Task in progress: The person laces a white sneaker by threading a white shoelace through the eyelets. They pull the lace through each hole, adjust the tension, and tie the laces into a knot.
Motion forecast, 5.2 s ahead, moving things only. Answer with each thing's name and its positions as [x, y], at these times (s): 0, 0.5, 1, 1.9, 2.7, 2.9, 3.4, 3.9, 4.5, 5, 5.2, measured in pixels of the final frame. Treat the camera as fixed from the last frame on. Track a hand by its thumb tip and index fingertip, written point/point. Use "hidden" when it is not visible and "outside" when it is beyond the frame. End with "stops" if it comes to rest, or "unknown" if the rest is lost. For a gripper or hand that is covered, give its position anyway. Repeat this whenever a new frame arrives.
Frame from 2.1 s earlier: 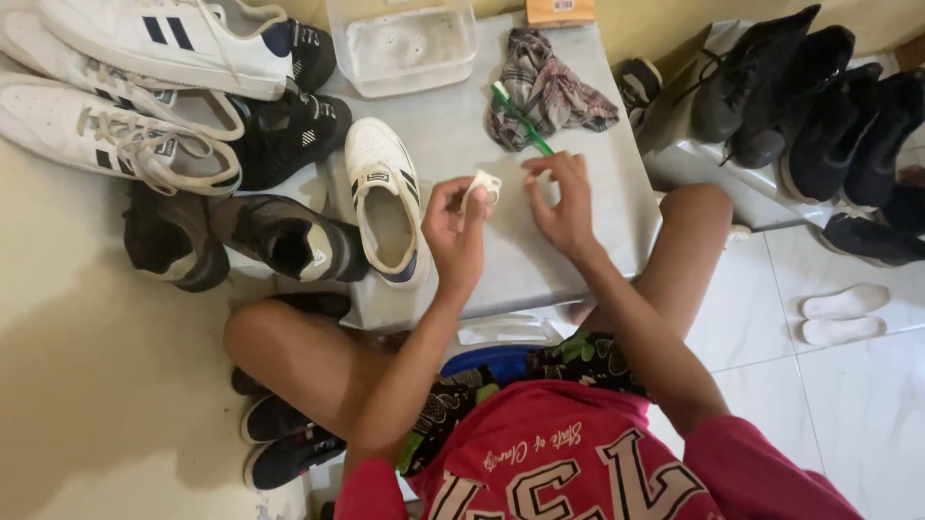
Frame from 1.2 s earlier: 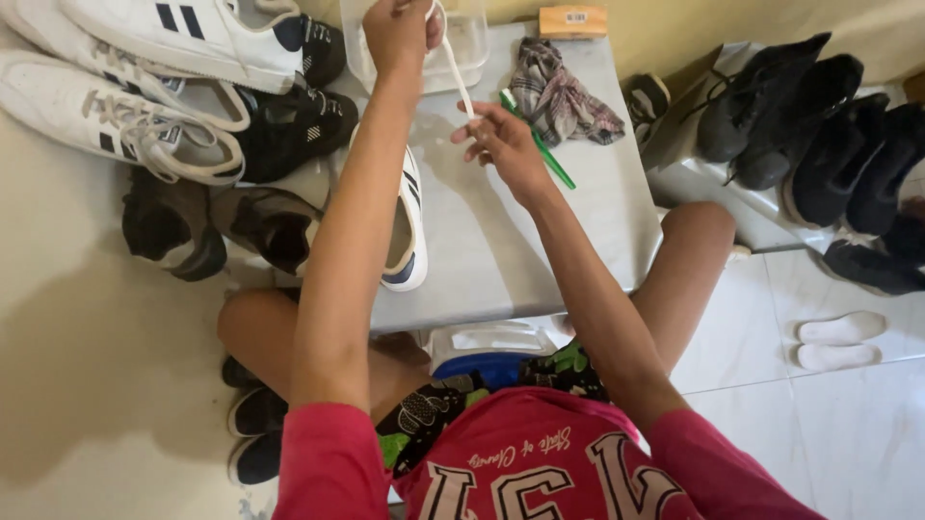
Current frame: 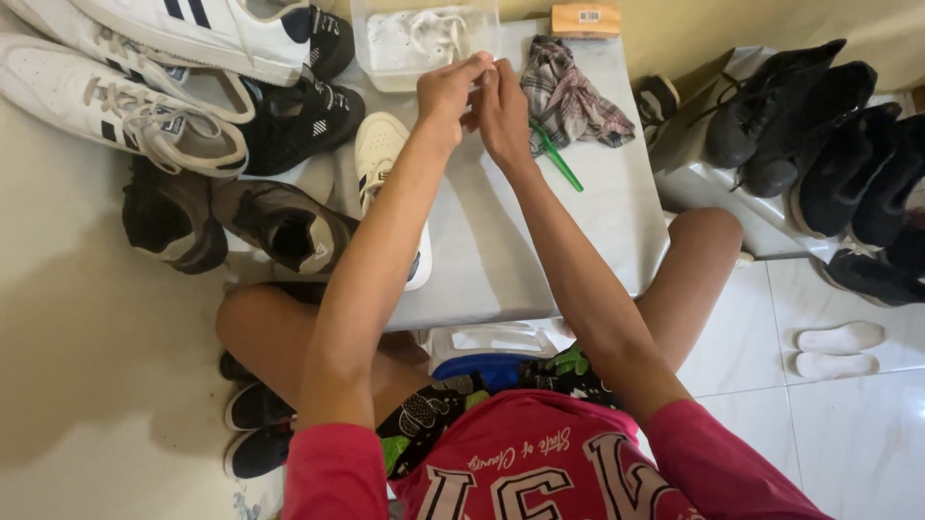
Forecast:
white shoelace: [441, 35] [444, 37] [476, 54] [466, 75] [511, 112] [520, 135] [521, 118] [468, 89] [441, 124] [474, 93] [475, 115]
left hand: [490, 57]/[491, 59] [496, 62]/[497, 62] [473, 29]/[478, 34] outside/[436, 5] outside outside/[418, 2] [434, 7]/[439, 15] [433, 15]/[436, 24] [443, 31]/[449, 25] [455, 21]/[457, 22] [450, 15]/[454, 20]
right hand: [490, 66]/[484, 89] [497, 68]/[496, 100] [493, 87]/[494, 118] [523, 179]/[519, 211] [633, 268]/[622, 294] [640, 283]/[631, 311] [695, 227]/[663, 259] [478, 57]/[476, 58] [455, 31]/[462, 70] [477, 94]/[492, 130] [485, 128]/[502, 163]

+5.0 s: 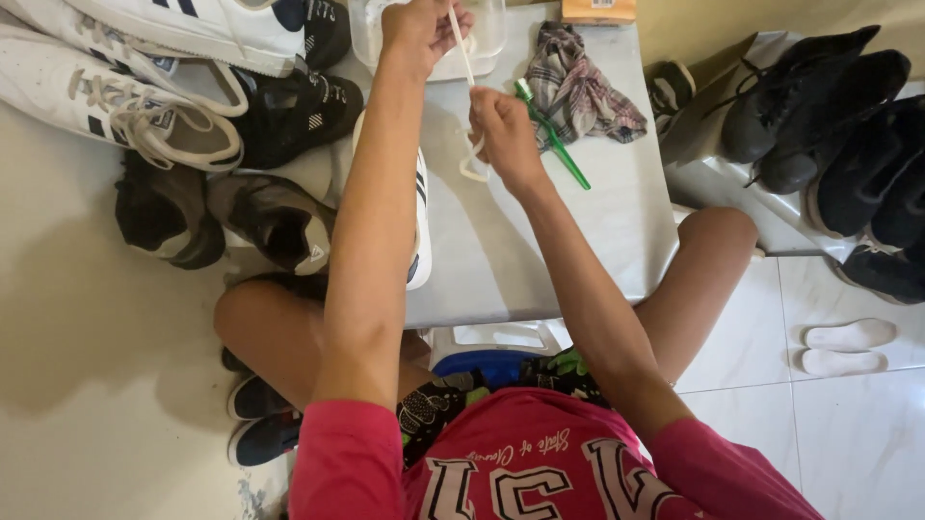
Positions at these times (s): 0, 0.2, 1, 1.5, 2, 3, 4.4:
white shoelace: [471, 84] [473, 107] [491, 139] [509, 128] [447, 88] [450, 89] [492, 134]
left hand: [452, 4]/[454, 4] outside/[450, 2] outside outside outside/[432, 11] [432, 0]/[430, 2] outside/[427, 1]
right hand: [474, 86]/[490, 125] [482, 124]/[500, 161] [549, 242]/[563, 277] [596, 243]/[595, 271] [452, 59]/[467, 58] [451, 89]/[472, 120] [538, 228]/[552, 262]

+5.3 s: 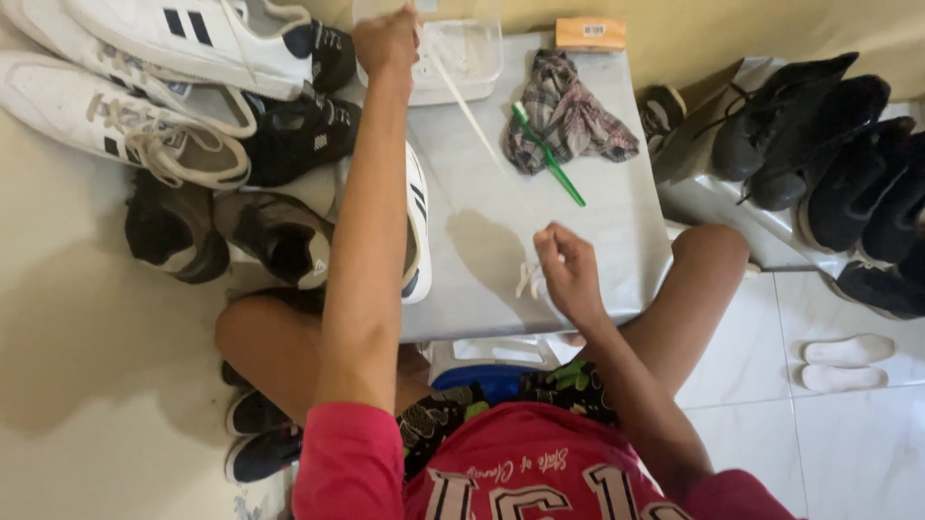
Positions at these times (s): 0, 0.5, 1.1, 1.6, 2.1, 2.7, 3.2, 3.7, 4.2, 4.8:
white shoelace: [484, 142] [484, 147] [483, 164] [534, 170] [529, 241] [528, 243] [527, 238] [528, 236] [569, 250] [620, 267]
plaid cloth rag: [568, 116] [568, 116] [568, 116] [568, 116] [591, 125] [587, 119] [581, 117] [581, 117] [580, 133] [553, 233]
green toothbrush: [549, 156] [549, 156] [549, 156] [549, 156] [549, 156] [549, 156] [549, 156] [549, 156] [519, 224] [497, 271]
left hand: [412, 16]/[418, 36] [404, 10]/[410, 37] [424, 28]/[435, 35] [532, 89]/[532, 59] [575, 98]/[571, 83] [553, 107]/[556, 121] [539, 132]/[553, 106] [537, 128]/[542, 135] [561, 75]/[585, 67] [514, 167]/[532, 163]
right hand: [540, 228]/[560, 261] [542, 208]/[556, 244] [540, 217]/[546, 251] [562, 170]/[581, 183] [551, 208]/[536, 224] [540, 237]/[529, 247] [544, 234]/[535, 253] [541, 232]/[537, 254] [515, 136]/[561, 111] [517, 273]/[528, 230]

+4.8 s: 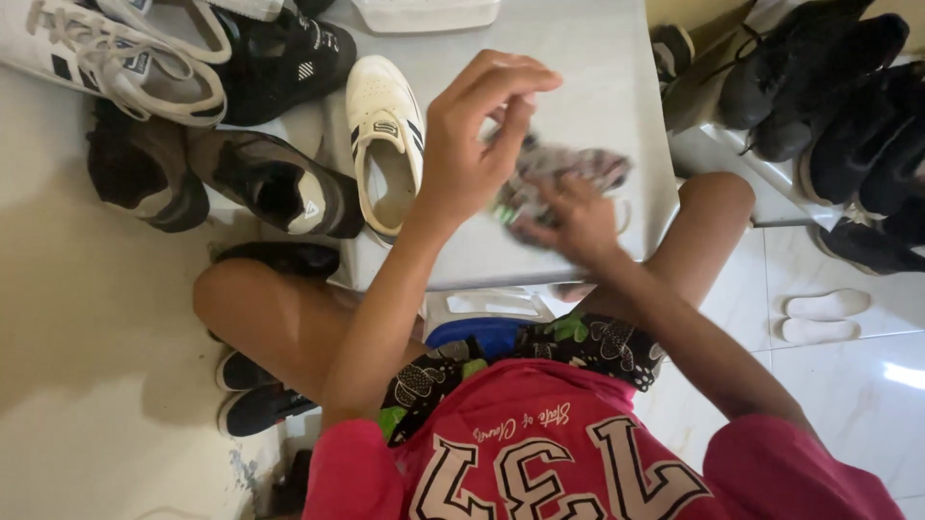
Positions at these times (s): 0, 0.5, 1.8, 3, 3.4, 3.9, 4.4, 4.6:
white shoelace: [624, 217] [567, 222] [577, 134] [547, 199] [546, 228] [503, 230] [492, 248] [480, 236]
unlaced white sneaker with dark stripes: [384, 144] [384, 144] [384, 144] [384, 144] [384, 144] [384, 144] [384, 144] [381, 163]
plaid cloth rag: [556, 181] [505, 212] [585, 56] stops
green toothbrush: [504, 214] [453, 262] [517, 87] [650, 146] [655, 170] stops
left hand: [530, 92]/[553, 85] [512, 93]/[539, 83] [550, 130]/[569, 135] [510, 182]/[536, 167] [530, 200]/[557, 186] [525, 181]/[509, 155] [450, 208]/[466, 231] [445, 223]/[459, 243]
right hand: [517, 224]/[530, 178] [468, 267]/[462, 225] [604, 102]/[578, 86] [629, 184]/[639, 188] [552, 155]/[565, 150] [511, 179]/[519, 171] [425, 170]/[451, 160] [363, 167]/[399, 146]

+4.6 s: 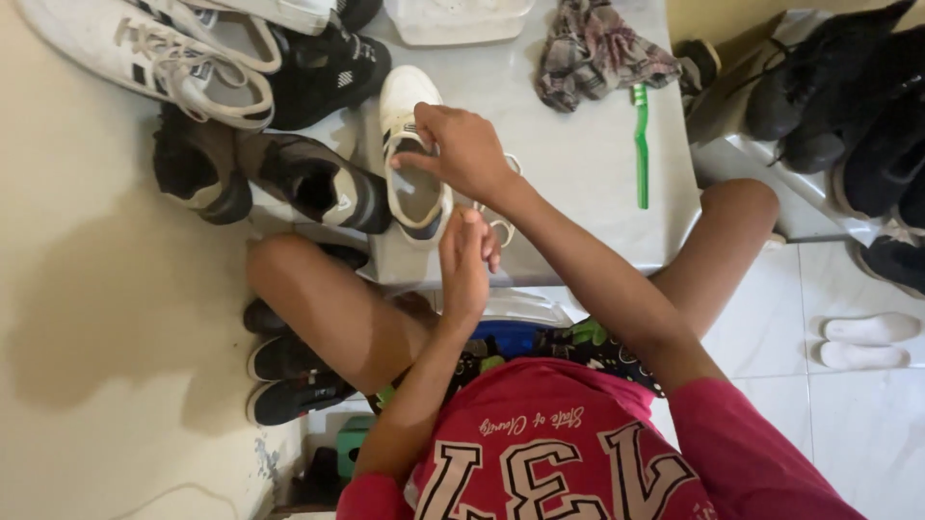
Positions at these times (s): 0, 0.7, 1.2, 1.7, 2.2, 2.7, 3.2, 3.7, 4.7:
white shoelace: [503, 228] [534, 219] [566, 230] [547, 200] [493, 247] [548, 284] [522, 236] [523, 245] [516, 252]
unlaced white sneaker with dark stripes: [413, 152] [485, 143] [510, 152] stops
left hand: [470, 213]/[482, 233] [538, 266]/[546, 299] [553, 222]/[541, 226] [500, 184]/[523, 187] [257, 203]/[312, 190] [114, 175]/[205, 136] [241, 91]/[258, 66] [425, 144]/[440, 117] [464, 141]/[461, 132]
right hand: [396, 161]/[429, 142] [477, 139]/[521, 118] [516, 130]/[529, 113] [565, 214]/[566, 117] [818, 122]/[801, 127] outside/[907, 107] [748, 98]/[763, 59] [668, 104]/[694, 101] [637, 109]/[640, 118]

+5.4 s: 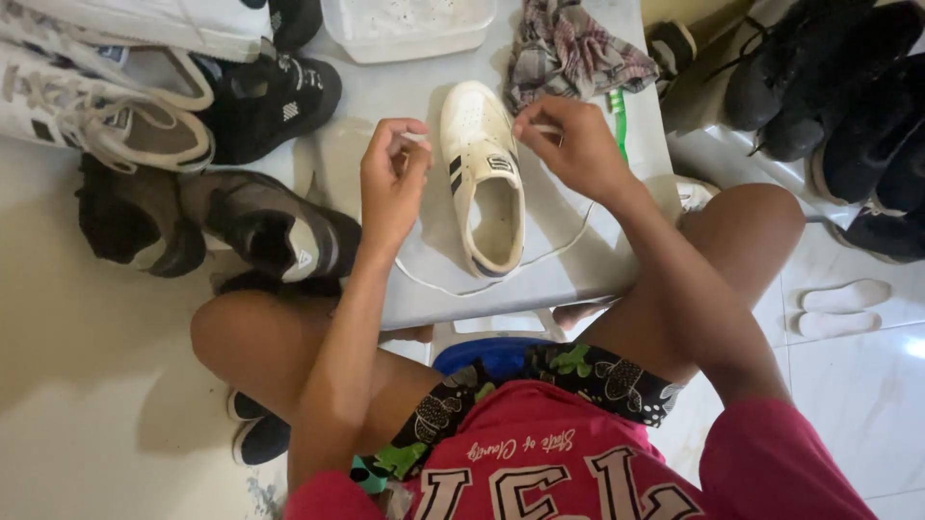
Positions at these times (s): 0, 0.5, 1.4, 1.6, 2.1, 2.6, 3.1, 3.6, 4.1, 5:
white shoelace: [499, 282] [482, 283] [484, 289] [485, 290] [484, 292] [484, 295] stops
unlaced white sneaker with dark stripes: [483, 176] [485, 184] [487, 190] stops
left hand: [422, 146]/[425, 137] [465, 140]/[471, 134] [479, 146]/[475, 171] [481, 147]/[467, 180] [459, 119]/[478, 147] [484, 143]/[469, 176] [484, 154]/[471, 195] [470, 151]/[466, 198] [470, 145]/[465, 198] [476, 162]/[477, 178]
right hand: [517, 127]/[519, 130] [503, 133]/[501, 133] [503, 146]/[505, 145] [503, 144]/[507, 144] [504, 146]/[505, 144] [500, 141]/[488, 141] [498, 144]/[497, 143] [494, 145]/[494, 141] [509, 143]/[497, 135] [495, 157]/[494, 153]

